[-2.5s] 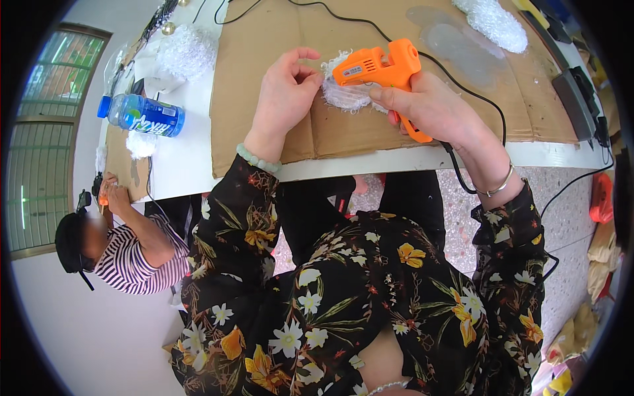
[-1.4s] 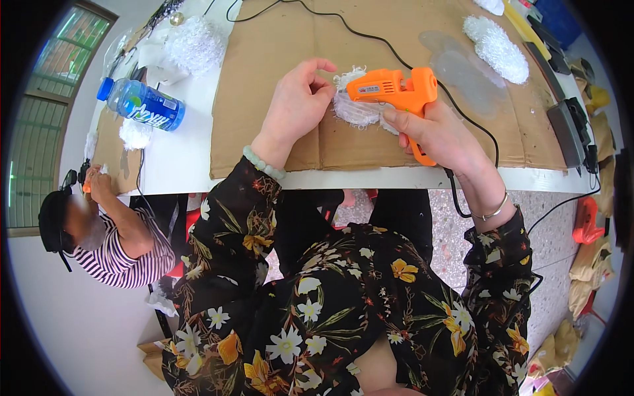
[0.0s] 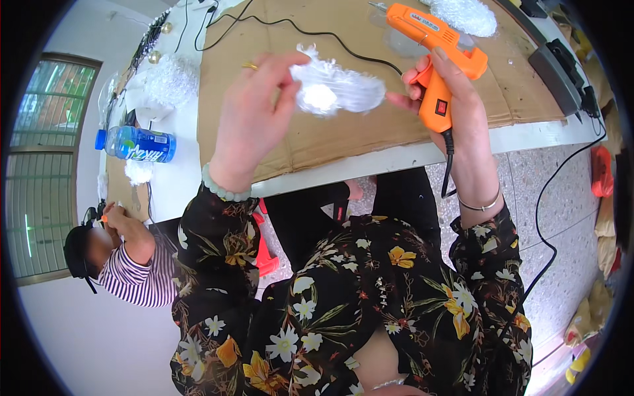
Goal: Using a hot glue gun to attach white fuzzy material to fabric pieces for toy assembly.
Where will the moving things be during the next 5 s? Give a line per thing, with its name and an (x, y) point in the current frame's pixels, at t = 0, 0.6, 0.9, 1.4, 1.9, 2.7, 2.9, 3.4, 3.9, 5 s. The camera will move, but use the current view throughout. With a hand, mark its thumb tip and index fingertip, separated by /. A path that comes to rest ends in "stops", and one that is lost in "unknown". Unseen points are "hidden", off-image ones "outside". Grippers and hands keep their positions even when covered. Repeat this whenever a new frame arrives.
orange hot glue gun: (443, 54) (454, 58) (430, 63) (461, 77) (453, 83) (385, 67) (337, 54) (313, 49) (318, 51) (318, 55)
white fuzzy fabric piece: (337, 87) (345, 88) (333, 96) (343, 113) (339, 118) (340, 102) (332, 104) (356, 111) stops
left hand: (287, 90)/(303, 57) (322, 74)/(327, 57) (334, 88)/(336, 66) (354, 93)/(346, 69) (296, 153)/(300, 115) (299, 155)/(310, 131) (270, 123)/(267, 95) (277, 119)/(275, 89) (280, 119)/(277, 89) (280, 122)/(278, 94)
right hand: (440, 52)/(419, 67) (455, 59)/(434, 69) (431, 66)/(412, 80) (452, 78)/(438, 89) (447, 90)/(432, 102) (370, 89)/(375, 88) (329, 78)/(340, 74) (305, 71)/(321, 72) (311, 76)/(322, 67) (312, 75)/(323, 60)

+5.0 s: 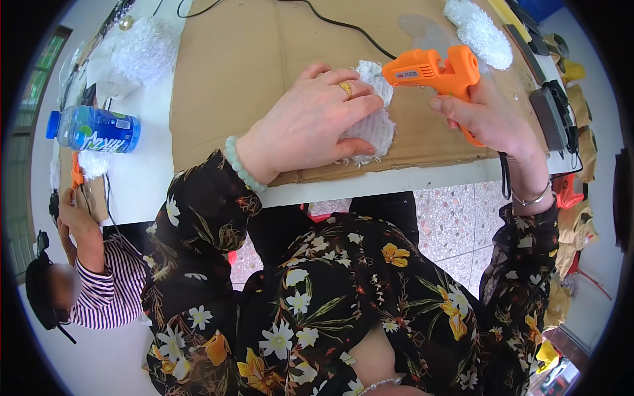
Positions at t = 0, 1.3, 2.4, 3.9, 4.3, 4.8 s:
orange hot glue gun: (443, 76) (448, 83) (444, 87) (419, 94) (422, 100) (447, 92)
left hand: (368, 145)/(375, 105) (351, 115)/(369, 101) (339, 112)/(355, 102) (320, 125)/(335, 115) (319, 125)/(331, 116) (350, 104)/(363, 95)
right hand: (435, 101)/(437, 82) (443, 112)/(443, 83) (437, 119)/(436, 92) (413, 122)/(412, 100) (417, 134)/(416, 103) (444, 122)/(444, 96)

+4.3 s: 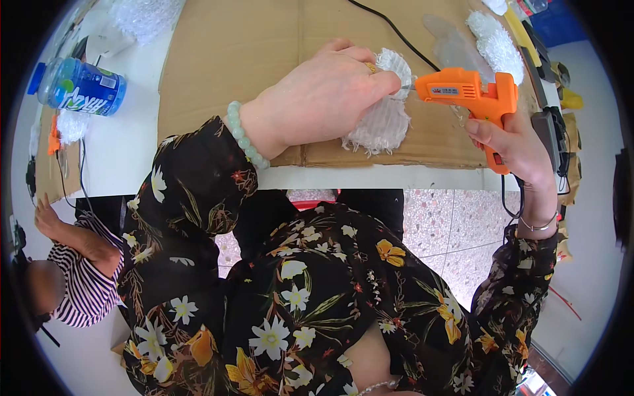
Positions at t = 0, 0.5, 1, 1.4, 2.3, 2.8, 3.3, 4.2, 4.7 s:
orange hot glue gun: (475, 95) (500, 93) (491, 90) (480, 93) (490, 91) (489, 93) (485, 95) (491, 99) (551, 96)
white fuzzy fabric piece: (384, 107) (384, 107) (384, 107) (384, 107) (384, 107) (384, 107) (384, 107) (384, 107) (401, 86)
left hand: (368, 96)/(384, 88) (409, 80)/(423, 74) (392, 75)/(408, 70) (379, 78)/(396, 72) (388, 76)/(406, 71) (385, 73)/(408, 73) (381, 83)/(402, 78) (387, 73)/(409, 72) (428, 56)/(444, 59)
right hand: (468, 127)/(466, 96) (495, 121)/(494, 96) (483, 116)/(480, 98) (475, 126)/(470, 100) (483, 115)/(480, 92) (482, 119)/(480, 103) (479, 122)/(476, 100) (483, 130)/(481, 106) (544, 116)/(533, 108)

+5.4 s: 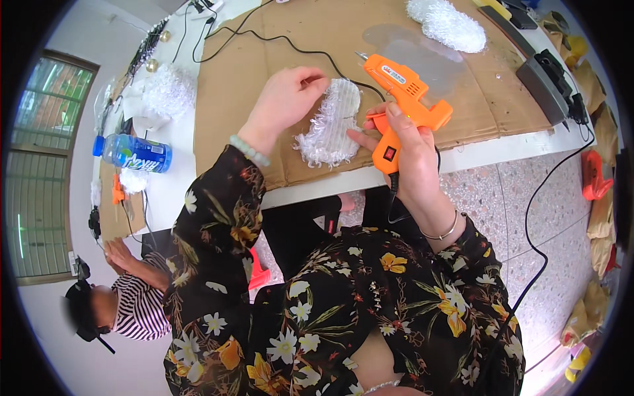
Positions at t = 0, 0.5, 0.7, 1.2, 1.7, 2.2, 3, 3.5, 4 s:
orange hot glue gun: (404, 101) (468, 138) (464, 142) (440, 146) (437, 145) (444, 145) (456, 146) (453, 148) (445, 154)
white fuzzy fabric piece: (332, 124) (373, 167) (370, 178) (375, 182) (370, 176) (389, 177) (399, 186) (368, 167) (379, 186)
left hand: (320, 82)/(321, 74) (338, 107)/(330, 106) (315, 124)/(306, 122) (336, 150)/(334, 141) (330, 133)/(315, 129) (353, 165)/(350, 141) (368, 152)/(377, 112) (343, 117)/(340, 91) (358, 168)/(371, 146)
right hand: (399, 106)/(379, 107) (459, 146)/(439, 142) (453, 157)/(432, 147) (432, 160)/(412, 157) (429, 159)/(409, 153) (432, 161)/(417, 160) (448, 161)/(428, 159) (447, 163)/(424, 158) (440, 166)/(419, 166)

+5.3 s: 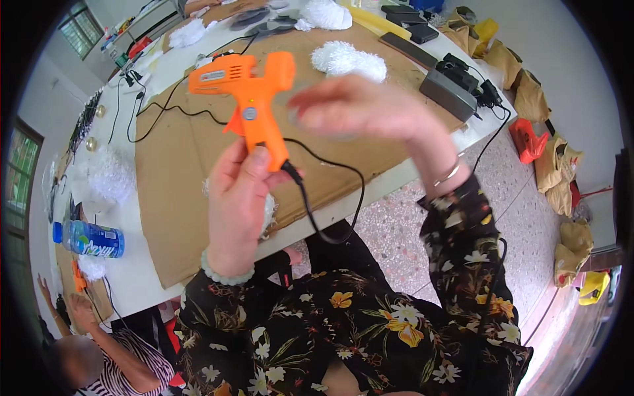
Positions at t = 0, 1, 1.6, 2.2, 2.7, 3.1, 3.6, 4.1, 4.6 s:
orange hot glue gun: (250, 94) (242, 171) (242, 183) (250, 218) (240, 225) (241, 222) (248, 223) (255, 220) (258, 224)
translucent glue stick: hidden hidden hidden (357, 152) (277, 223) (269, 217) (278, 220) (279, 221) (281, 225)
left hand: (262, 148)/(273, 131) (253, 193)/(252, 180) (253, 198)/(251, 190) (255, 231)/(250, 219) (245, 234)/(241, 224) (243, 230)/(241, 221) (250, 231)/(250, 222) (256, 229)/(256, 219) (260, 233)/(258, 223)
right hand: (309, 105)/(300, 91) (373, 81)/(377, 80) (337, 94)/(341, 94) (357, 157)/(362, 152) (298, 231)/(298, 229) (279, 221)/(279, 218) (288, 227)/(288, 225) stops

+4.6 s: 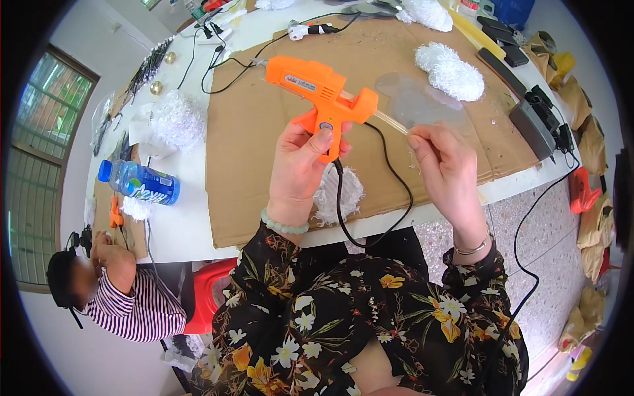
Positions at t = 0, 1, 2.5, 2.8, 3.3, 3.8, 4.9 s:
orange hot glue gun: (325, 99) (340, 103) (332, 116) (315, 116) (300, 116) (318, 190) (321, 139)
translucent glue stick: (393, 123) (409, 128) (393, 140) (382, 146) (361, 146) (375, 244) (365, 106)
left hand: (322, 128)/(327, 106) (347, 141)/(355, 116) (338, 152)/(346, 128) (321, 160)/(325, 129) (304, 164)/(308, 136) (308, 217)/(318, 193) (272, 176)/(277, 167)
right hand: (416, 141)/(417, 135) (424, 136)/(422, 137) (405, 148)/(402, 153) (389, 155)/(386, 157) (369, 157)/(373, 150) (324, 225)/(321, 203) (328, 156)/(330, 147)

